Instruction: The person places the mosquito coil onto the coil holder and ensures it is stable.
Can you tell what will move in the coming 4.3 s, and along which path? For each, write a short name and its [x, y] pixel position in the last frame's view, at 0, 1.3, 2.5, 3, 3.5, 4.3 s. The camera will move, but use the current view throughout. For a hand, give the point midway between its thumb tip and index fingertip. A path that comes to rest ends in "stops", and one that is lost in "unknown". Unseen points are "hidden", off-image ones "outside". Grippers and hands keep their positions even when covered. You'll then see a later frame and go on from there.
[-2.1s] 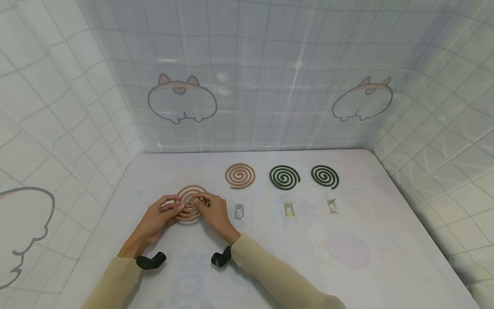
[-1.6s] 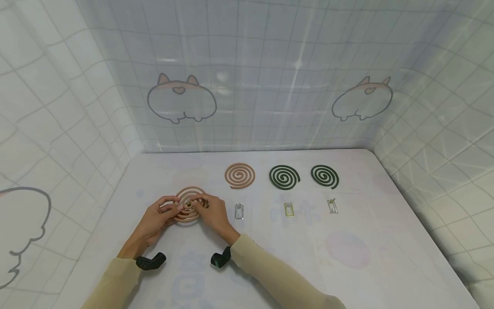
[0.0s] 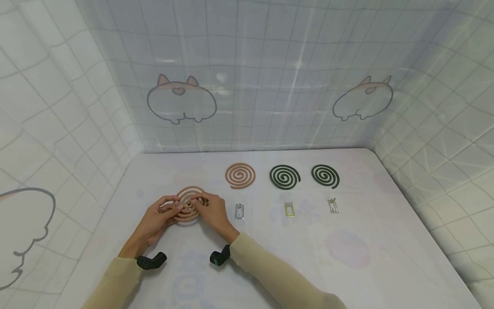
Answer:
left hand: [172, 204] [172, 204] [165, 206] [157, 202] [164, 193] [188, 183]
right hand: [183, 200] [183, 202] [189, 200] [194, 196] [202, 190] [219, 183]

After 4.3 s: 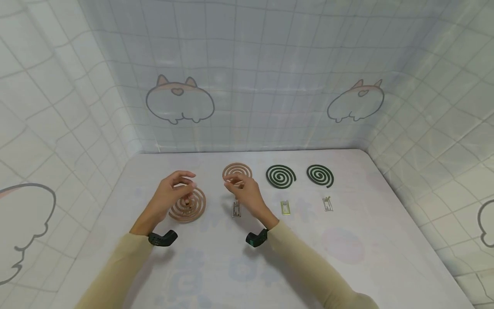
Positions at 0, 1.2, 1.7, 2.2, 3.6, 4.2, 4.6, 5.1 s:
left hand: [186, 181] [219, 170] [222, 170] [220, 171] [220, 172] [222, 169] [222, 171] [223, 175]
right hand: [217, 182] [239, 173] [240, 171] [241, 172] [238, 172] stops

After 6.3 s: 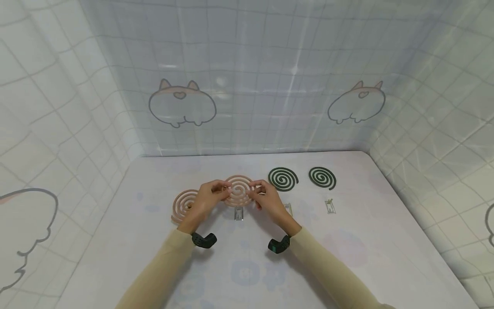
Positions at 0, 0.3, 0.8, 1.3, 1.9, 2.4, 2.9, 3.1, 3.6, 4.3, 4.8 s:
tan spiral mosquito coil: [239, 190] [239, 194] [239, 199] [240, 205] stops
left hand: [224, 189] [224, 193] [224, 197] [226, 201] [226, 203] [225, 204] [225, 205] stops
right hand: [241, 190] [241, 194] [240, 199] [241, 204] [241, 206] [239, 207] [240, 206] [239, 207] [239, 206] [237, 204] [236, 203]

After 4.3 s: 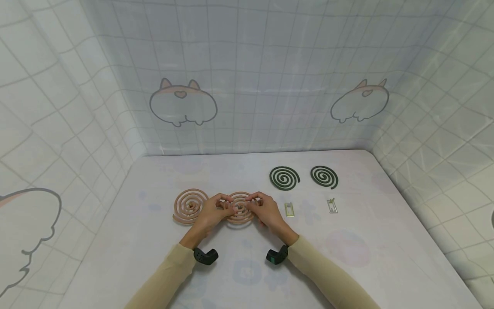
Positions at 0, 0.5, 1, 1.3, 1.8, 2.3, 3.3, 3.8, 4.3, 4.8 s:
left hand: [229, 207] [228, 207] [229, 207] [230, 208] [230, 206] [229, 205] [227, 205] [225, 205] [221, 200] [220, 196]

